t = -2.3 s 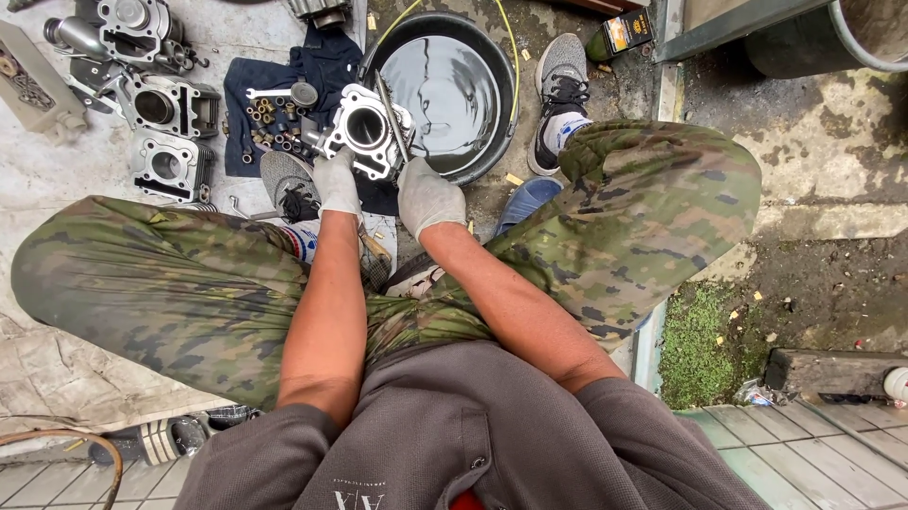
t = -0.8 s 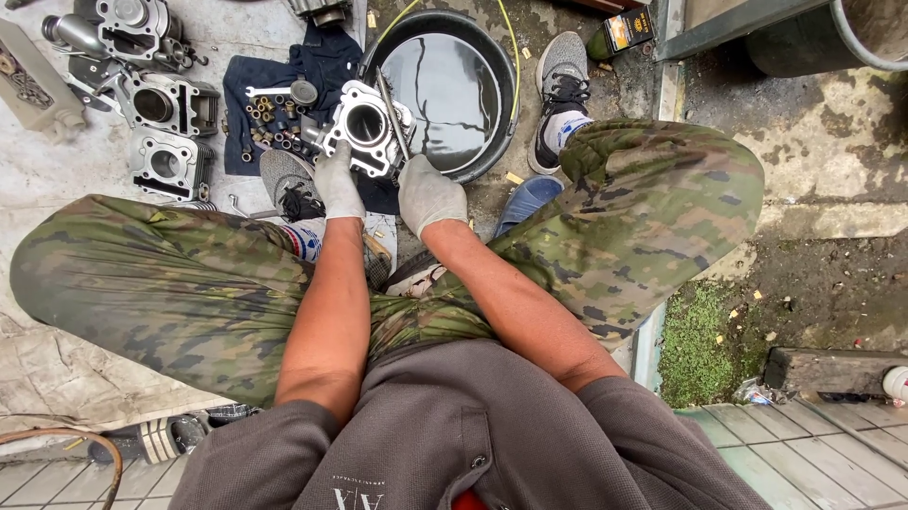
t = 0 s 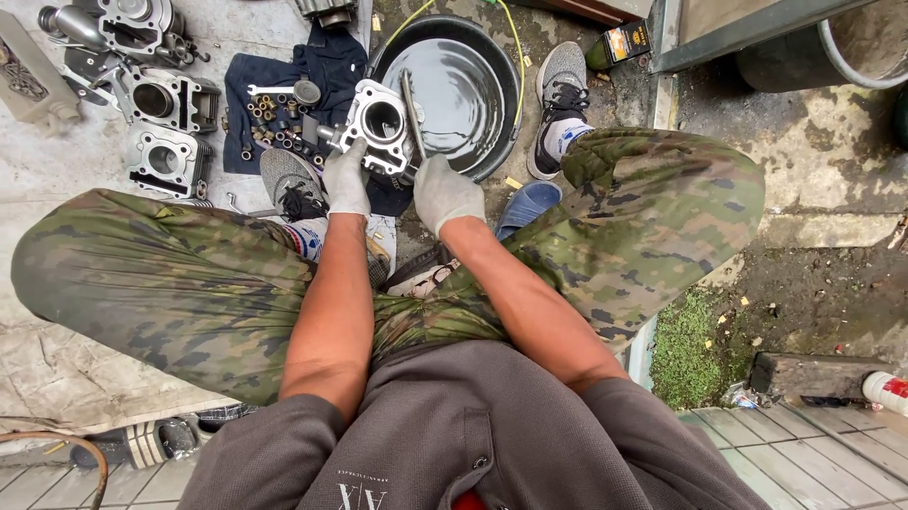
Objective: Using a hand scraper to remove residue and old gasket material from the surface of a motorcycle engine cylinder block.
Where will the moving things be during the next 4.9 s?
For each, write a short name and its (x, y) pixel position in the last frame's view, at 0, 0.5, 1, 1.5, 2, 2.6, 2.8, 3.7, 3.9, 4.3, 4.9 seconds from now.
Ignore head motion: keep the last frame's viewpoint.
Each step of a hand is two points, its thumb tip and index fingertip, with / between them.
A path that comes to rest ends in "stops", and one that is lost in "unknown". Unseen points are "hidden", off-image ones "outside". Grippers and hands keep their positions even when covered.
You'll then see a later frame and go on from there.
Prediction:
long-handled wire brush: (414, 119) (408, 128) (408, 133) (415, 112) (410, 103) (420, 106) (419, 107) (412, 97) (413, 111) (410, 105) (413, 121)
left hand: (365, 134)/(350, 139) (360, 135)/(351, 138) (361, 135)/(353, 137) (362, 139)/(351, 138) (360, 143)/(349, 136) (360, 140)/(351, 137) (362, 140)/(350, 136) (361, 139)/(350, 135) (364, 140)/(353, 137) (366, 142)/(356, 142) (367, 155)/(360, 155)
right hand: (424, 171)/(437, 176) (418, 180)/(432, 189) (420, 186)/(435, 195) (435, 162)/(442, 168) (429, 156)/(443, 162) (427, 161)/(443, 169) (433, 163)/(444, 171) (432, 153)/(438, 163) (436, 169)/(442, 172) (431, 155)/(442, 167) (437, 169)/(440, 177)

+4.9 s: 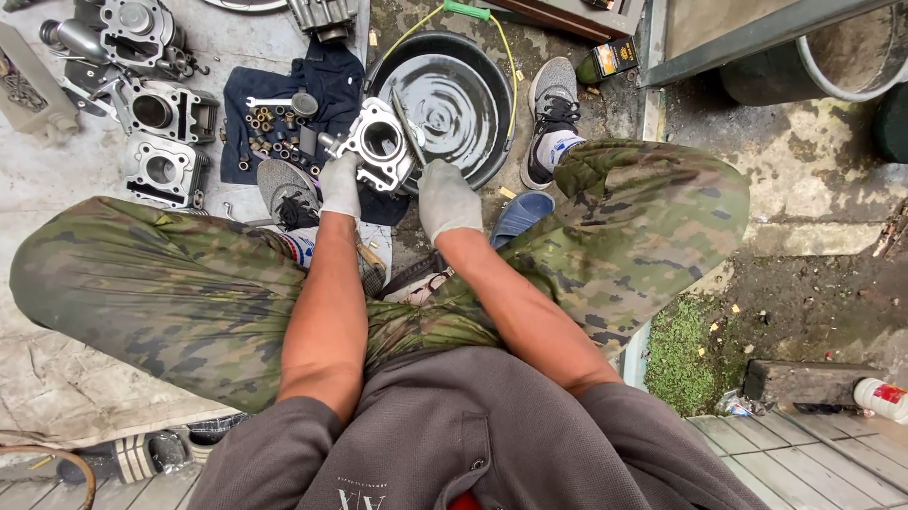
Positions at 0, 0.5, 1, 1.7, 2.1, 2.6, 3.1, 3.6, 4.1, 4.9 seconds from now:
silver engine cylinder block: (379, 143) (392, 149) (390, 153) (392, 158) (390, 164) (396, 165) (399, 166) (397, 167) (399, 162) (374, 157)
long-handled wire brush: (409, 130) (420, 114) (421, 138) (417, 131) (411, 130) (411, 119) (420, 128) (423, 136) (414, 113) (418, 147)
left hand: (362, 163)/(355, 163) (366, 161)/(356, 157) (369, 166)/(361, 167) (361, 164)/(358, 162) (365, 171)/(360, 166) (375, 172)/(370, 166) (374, 170)/(369, 166) (376, 171)/(369, 167) (380, 172)/(371, 168) (347, 167)/(345, 165)
right hand: (432, 177)/(434, 185) (433, 159)/(443, 166) (437, 179)/(446, 183) (431, 170)/(446, 173) (438, 168)/(442, 177) (435, 160)/(441, 165) (444, 160)/(448, 174) (446, 168)/(451, 178) (430, 162)/(437, 162) (447, 194)/(452, 198)

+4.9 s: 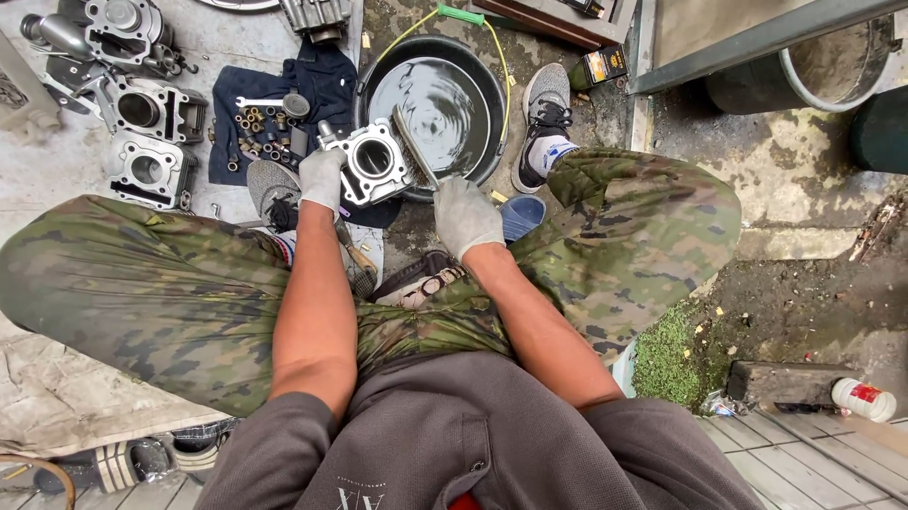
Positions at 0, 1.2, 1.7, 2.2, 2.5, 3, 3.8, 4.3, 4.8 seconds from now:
long-handled wire brush: (417, 152) (419, 153) (425, 151) (412, 151) (418, 161) (414, 156) (419, 160) (425, 175) (418, 157)
right hand: (445, 199)/(451, 202) (438, 194)/(450, 206) (447, 194)/(449, 197) (429, 199)/(441, 204) (431, 206)/(443, 212) (427, 200)/(438, 205) (431, 198)/(444, 204) (436, 218)/(445, 220) (432, 195)/(445, 200)

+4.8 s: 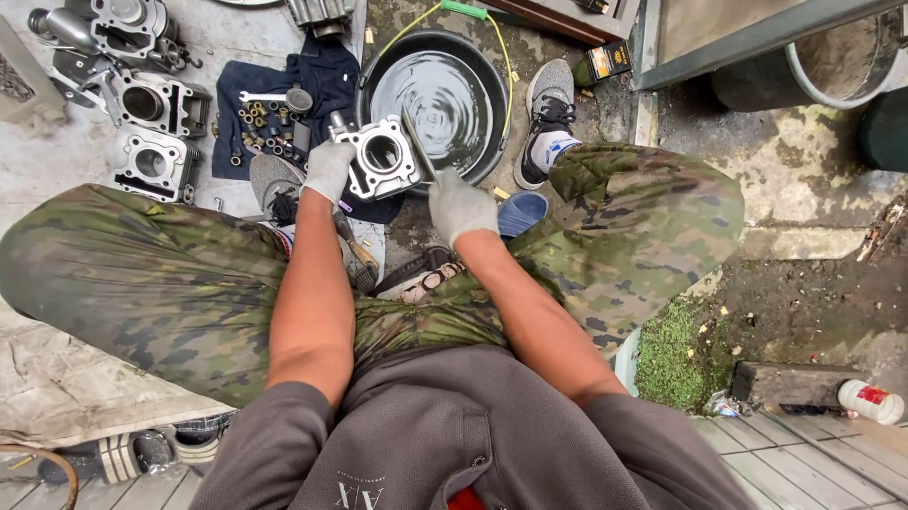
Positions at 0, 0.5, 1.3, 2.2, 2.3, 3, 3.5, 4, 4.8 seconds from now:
long-handled wire brush: (420, 149) (412, 130) (413, 129) (419, 146) (426, 160) (420, 145) (425, 158) (421, 143) (422, 139)
right hand: (433, 187)/(447, 192) (429, 180)/(435, 185) (438, 181)/(441, 184) (446, 188)/(448, 190) (456, 202)/(458, 207) (442, 182)/(454, 189) (438, 204)/(449, 205) (442, 187)/(448, 192) (438, 184)/(446, 188)

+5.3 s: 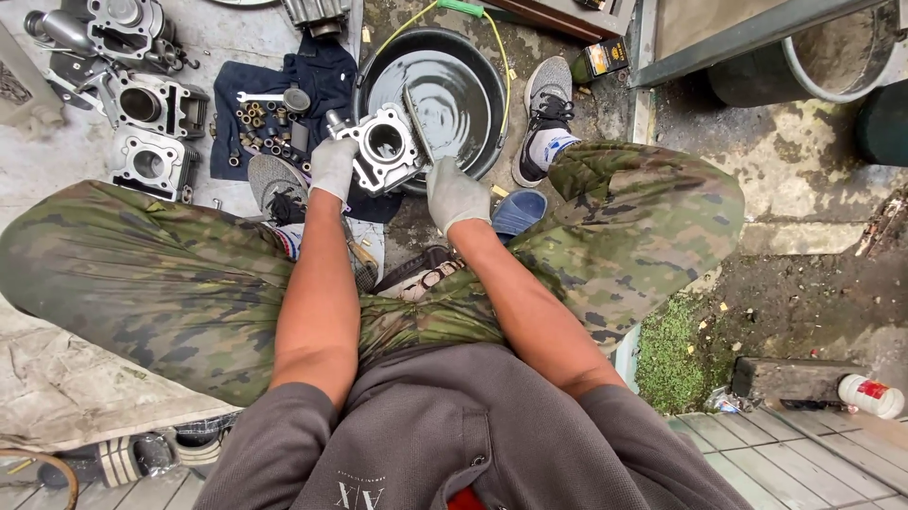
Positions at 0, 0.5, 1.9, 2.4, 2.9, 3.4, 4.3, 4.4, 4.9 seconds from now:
long-handled wire brush: (418, 127) (422, 129) (423, 133) (421, 125) (419, 147) (427, 158) (426, 149) (417, 123) (417, 118)
right hand: (433, 175)/(444, 178) (435, 174)/(446, 180) (438, 174)/(450, 179) (433, 173)/(446, 178) (431, 197)/(443, 201) (441, 208)/(453, 210) (438, 206)/(453, 200) (431, 170)/(444, 174) (431, 162)/(444, 167)

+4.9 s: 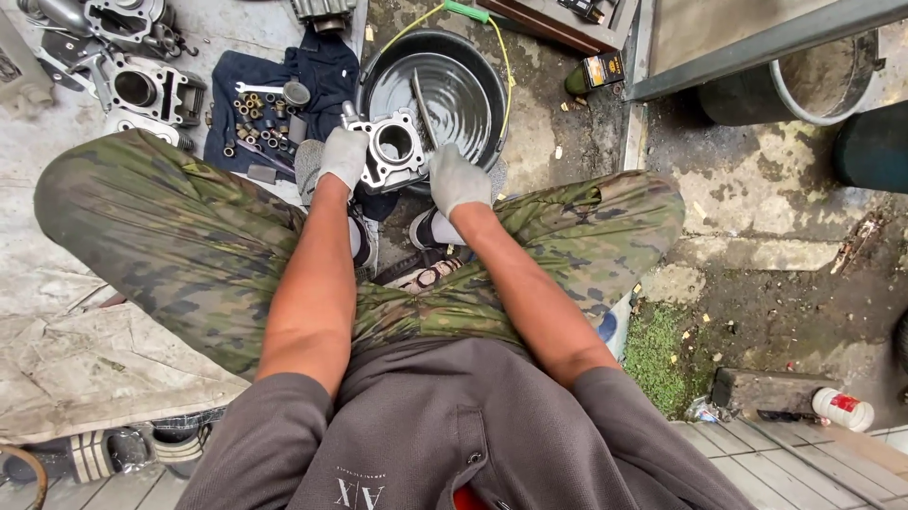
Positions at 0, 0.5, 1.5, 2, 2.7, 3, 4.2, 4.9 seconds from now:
silver engine cylinder block: (393, 149) (390, 146) (389, 151) (388, 154) (392, 155) (390, 157) (392, 155) (369, 138)
long-handled wire brush: (424, 115) (418, 110) (420, 119) (414, 113) (419, 140) (421, 144) (415, 110) (422, 125)
right hand: (436, 159)/(448, 164) (433, 156)/(443, 162) (432, 163)/(447, 167) (431, 159)/(447, 163) (433, 182)/(447, 186) (433, 191)/(447, 197) (432, 162)/(439, 164) (435, 171)/(441, 179)

